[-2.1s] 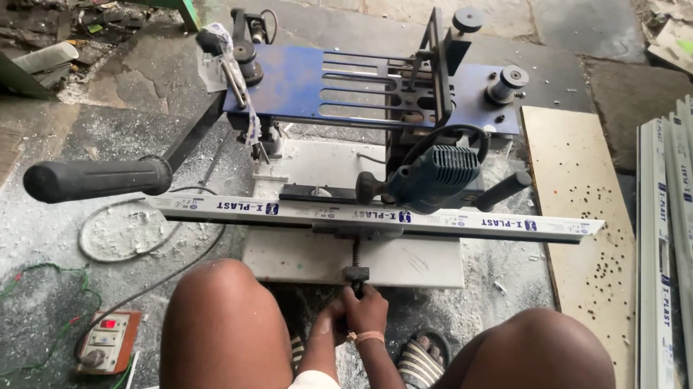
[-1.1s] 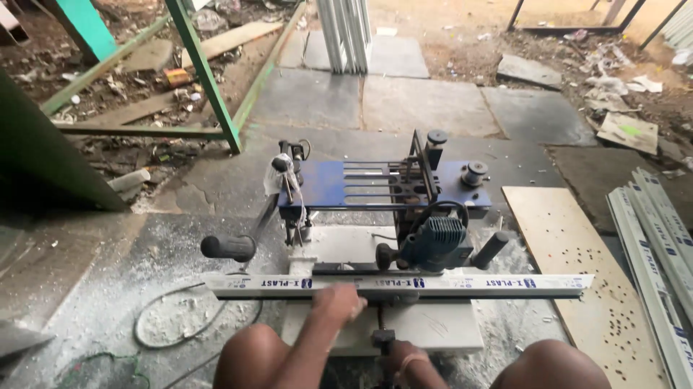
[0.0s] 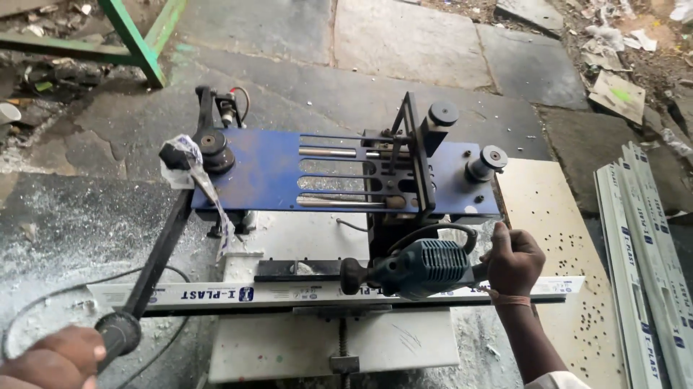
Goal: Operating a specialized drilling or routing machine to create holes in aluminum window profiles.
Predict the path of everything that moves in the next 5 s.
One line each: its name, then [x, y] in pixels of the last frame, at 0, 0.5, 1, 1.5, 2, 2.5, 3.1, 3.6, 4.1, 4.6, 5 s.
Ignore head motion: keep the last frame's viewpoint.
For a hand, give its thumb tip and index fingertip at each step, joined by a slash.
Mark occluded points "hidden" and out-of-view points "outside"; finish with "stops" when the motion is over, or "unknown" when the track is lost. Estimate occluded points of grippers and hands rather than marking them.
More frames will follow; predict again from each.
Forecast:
black lever with rubber grip: [121, 330] [123, 335] [124, 363] [132, 342] [137, 335] [135, 345] [133, 354] [144, 354] [139, 363] [139, 370] [137, 375]
left hand: [89, 369]/[69, 375] [16, 387]/outside outside [27, 385]/outside outside outside outside outside outside outside outside
right hand: [503, 220]/[496, 239] [479, 236]/[490, 249] [474, 240]/[482, 249] [469, 235]/[476, 245] [466, 233]/[475, 245] [470, 230]/[476, 245] [467, 237]/[473, 249] [466, 235]/[472, 250] [474, 236]/[478, 253] stops

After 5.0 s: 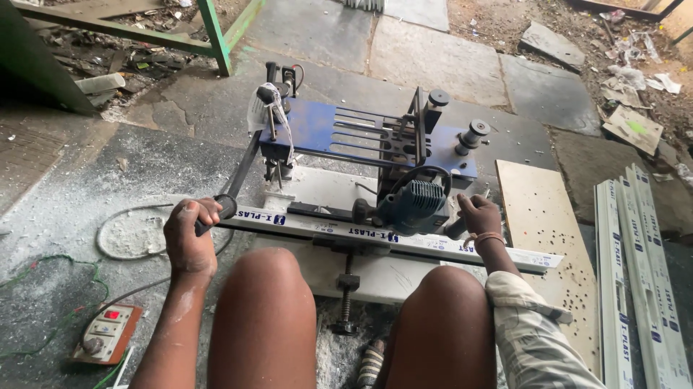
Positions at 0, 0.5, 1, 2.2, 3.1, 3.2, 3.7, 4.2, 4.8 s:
left hand: [190, 207]/[202, 221] [192, 206]/[205, 220] [193, 205]/[205, 220] [189, 205]/[202, 219] [181, 208]/[194, 220] [179, 209]/[193, 222] [180, 206]/[192, 217] [180, 208]/[194, 219] [174, 203]/[198, 218]
right hand: [459, 195]/[460, 207] [459, 195]/[460, 206] [459, 195]/[462, 206] [458, 204]/[465, 204] [463, 196]/[463, 199] [464, 195]/[463, 199] [456, 205]/[463, 207] [455, 208]/[463, 215] [453, 212]/[470, 204]

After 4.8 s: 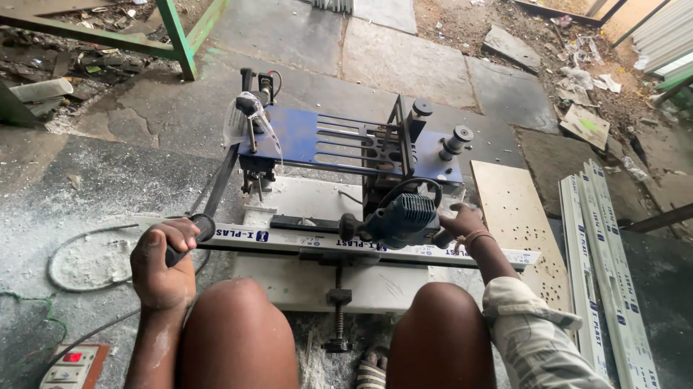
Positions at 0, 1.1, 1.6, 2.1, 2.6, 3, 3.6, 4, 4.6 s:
left hand: [148, 231]/[177, 245] [173, 247]/[185, 247] [185, 228]/[200, 220] [187, 223]/[195, 200] [187, 237]/[198, 208] [187, 235]/[195, 230] [185, 228]/[186, 239] [188, 228]/[189, 239] [181, 234]/[182, 241]
right hand: [438, 213]/[453, 204] [446, 212]/[460, 220] [442, 214]/[457, 227] [439, 213]/[457, 222] [439, 215]/[458, 225] [439, 214]/[459, 221] stops

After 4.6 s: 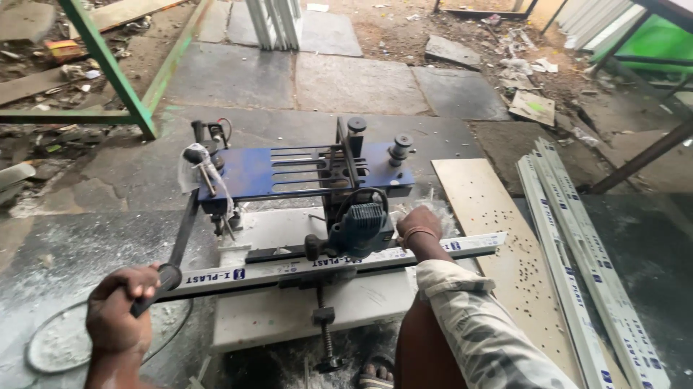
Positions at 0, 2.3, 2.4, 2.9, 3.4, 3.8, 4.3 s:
right hand: [404, 220]/[418, 222] [398, 214]/[417, 214] [398, 214]/[418, 214] [400, 217]/[413, 217] [402, 210]/[414, 216] stops

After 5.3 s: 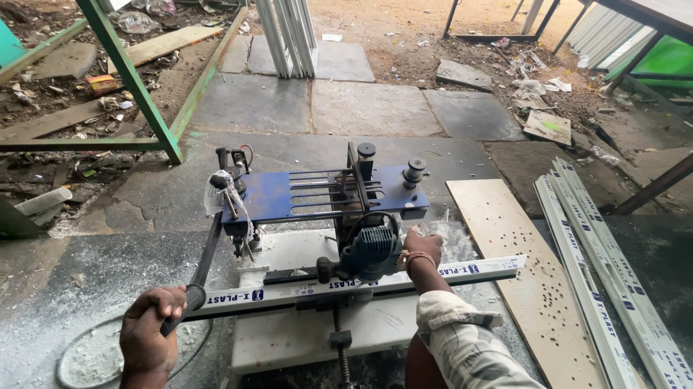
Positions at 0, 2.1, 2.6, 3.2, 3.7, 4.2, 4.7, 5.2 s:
right hand: [411, 229]/[433, 240] [414, 226]/[421, 239] stops

